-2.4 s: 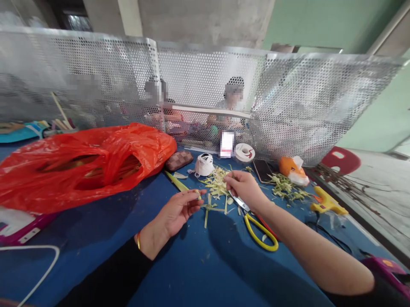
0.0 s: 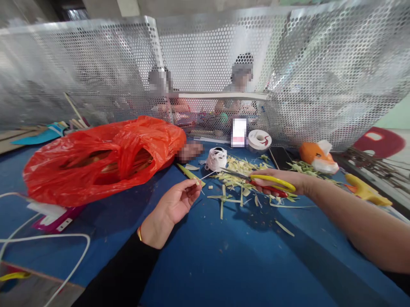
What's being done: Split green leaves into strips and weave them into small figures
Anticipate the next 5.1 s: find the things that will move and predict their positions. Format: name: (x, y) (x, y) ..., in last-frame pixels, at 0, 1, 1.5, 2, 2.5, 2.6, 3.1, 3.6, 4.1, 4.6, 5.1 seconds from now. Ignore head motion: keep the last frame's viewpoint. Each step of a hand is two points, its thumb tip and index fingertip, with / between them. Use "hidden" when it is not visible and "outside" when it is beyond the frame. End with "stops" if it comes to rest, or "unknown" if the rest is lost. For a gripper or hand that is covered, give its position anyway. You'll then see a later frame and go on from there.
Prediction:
scissors with red and yellow handles: (256, 179) (240, 177) (283, 215) stops
small woven leaf piece: (198, 183) (195, 182) (197, 176) (196, 174) (201, 178) (212, 187) (255, 217) (251, 215) (250, 214) (255, 220) (257, 223)
short piece of white string: hidden hidden hidden (211, 176) (216, 161) (222, 167) (278, 220) (267, 212) (269, 223) (263, 229) (265, 232)
ball of white string: (217, 159) (217, 159) (217, 159) (215, 158) (207, 150) stops
left hand: (195, 183)/(194, 180) (191, 181)/(192, 179) (193, 177)/(193, 174) (194, 174)/(195, 171) (200, 177)/(201, 175) (212, 185)/(213, 184) (260, 217)/(256, 213) (257, 214)/(250, 211) (253, 212)/(249, 209) (257, 217)/(255, 215) (261, 220)/(256, 218)
right hand: (251, 180)/(252, 186) (231, 183)/(230, 179) (287, 221)/(282, 207) (218, 170)/(226, 160) (216, 157)/(213, 154) (220, 175)/(215, 174) (283, 211)/(285, 222) (287, 210)/(281, 215) (293, 207)/(287, 212) (263, 221)/(258, 222) (266, 222)/(263, 224)

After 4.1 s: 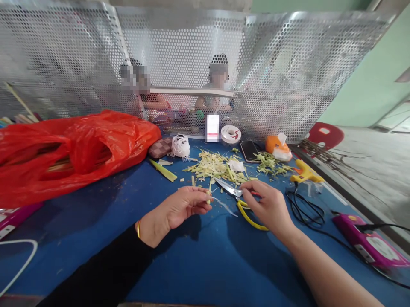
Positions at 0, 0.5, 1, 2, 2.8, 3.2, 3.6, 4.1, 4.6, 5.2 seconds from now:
small woven leaf piece: (209, 200) (212, 204) (214, 207) (215, 207) (213, 204) (217, 206) (221, 208) stops
short piece of white string: (224, 206) (219, 212) (220, 213) (219, 212) (223, 202) (222, 204) (218, 201) (223, 200) stops
left hand: (212, 197)/(209, 196) (214, 201)/(212, 200) (216, 203)/(214, 202) (218, 205)/(217, 204) (217, 201)/(214, 200) (221, 205)/(219, 204) (226, 209)/(223, 208) (223, 208)/(221, 206) (225, 210)/(222, 208) (225, 211)/(221, 208)
right hand: (245, 190)/(241, 194) (221, 205)/(217, 207) (221, 205)/(219, 207) (224, 208)/(218, 209) (237, 194)/(233, 197) (229, 196)/(226, 199) (227, 199)/(222, 202) (229, 198)/(228, 202) (227, 198)/(227, 202) (224, 201)/(224, 204)

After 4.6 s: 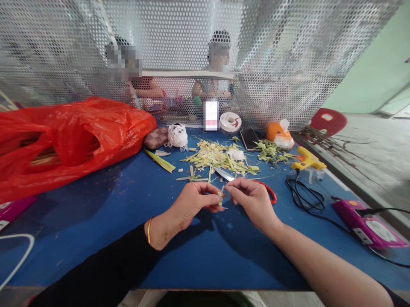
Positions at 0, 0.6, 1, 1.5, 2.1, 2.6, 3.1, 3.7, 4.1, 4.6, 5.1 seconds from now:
right hand: (226, 187)/(226, 191) (224, 190)/(223, 194) (223, 191)/(224, 195) (225, 190)/(225, 194) (225, 188)/(227, 193) (228, 186)/(229, 190) (225, 188)/(228, 193) (226, 191)/(228, 195) (229, 194)/(227, 200) (228, 194)/(226, 199) (225, 189)/(226, 194)

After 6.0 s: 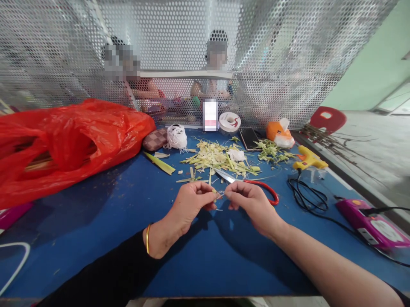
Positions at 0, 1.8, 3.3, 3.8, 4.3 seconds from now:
small woven leaf piece: (217, 196) (245, 169) (245, 165) (229, 184) (229, 184)
short piece of white string: (222, 194) (167, 151) hidden hidden hidden
left hand: (222, 195)/(215, 195) (164, 135)/(163, 135) (214, 162)/(211, 165) (230, 185)/(226, 186) (227, 185)/(226, 187)
right hand: (224, 192)/(226, 197) (244, 166)/(246, 168) (244, 168)/(239, 169) (229, 183)/(229, 187) (231, 184)/(230, 190)

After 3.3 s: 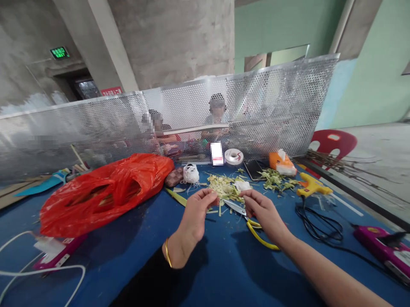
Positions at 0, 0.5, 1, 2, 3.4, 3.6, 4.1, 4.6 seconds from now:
small woven leaf piece: (243, 194) (232, 210) (232, 210) (232, 218) (226, 225) (225, 228) (226, 231) (224, 231)
long thin white string: hidden hidden hidden hidden (270, 209) (267, 206) (261, 201) (280, 201)
left hand: (217, 193)/(217, 196) (232, 212)/(230, 213) (230, 212)/(230, 213) (233, 220)/(235, 217) (226, 226)/(224, 226) (226, 230)/(224, 228) (225, 232)/(224, 230) (224, 233)/(223, 230)
right hand: (242, 197)/(240, 198) (231, 210)/(233, 213) (232, 211)/(233, 216) (234, 216)/(235, 221) (263, 188)/(258, 185) (255, 191)/(252, 192) (268, 200)/(260, 202) (287, 194)/(286, 197)

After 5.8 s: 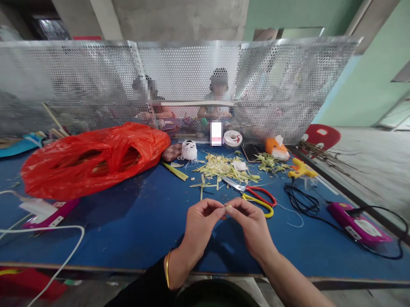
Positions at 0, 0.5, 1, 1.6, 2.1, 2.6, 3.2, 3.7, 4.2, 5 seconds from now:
small woven leaf piece: (225, 208) (231, 196) (215, 188) (214, 192) (215, 196) (218, 192) (216, 194) (217, 196) (215, 193) (213, 193)
cross-shaped woven leaf figure: (202, 186) (202, 186) (210, 187) (214, 185) (213, 190) (216, 195) (216, 201) (216, 204) (215, 201) (212, 199)
left hand: (228, 209)/(226, 211) (198, 188)/(200, 181) (208, 186)/(206, 187) (213, 181)/(215, 181) (213, 186)/(214, 186) (218, 188)/(217, 196) (218, 198)/(218, 200) (219, 204)/(219, 205) (220, 198)/(218, 203) (217, 197)/(215, 201)
right hand: (227, 207)/(229, 212) (233, 192)/(234, 196) (215, 193)/(216, 195) (213, 188)/(216, 191) (214, 193)/(219, 196) (218, 188)/(221, 192) (216, 191)/(220, 196) (215, 197)/(221, 197) (216, 194)/(218, 196) (220, 193)/(216, 199)

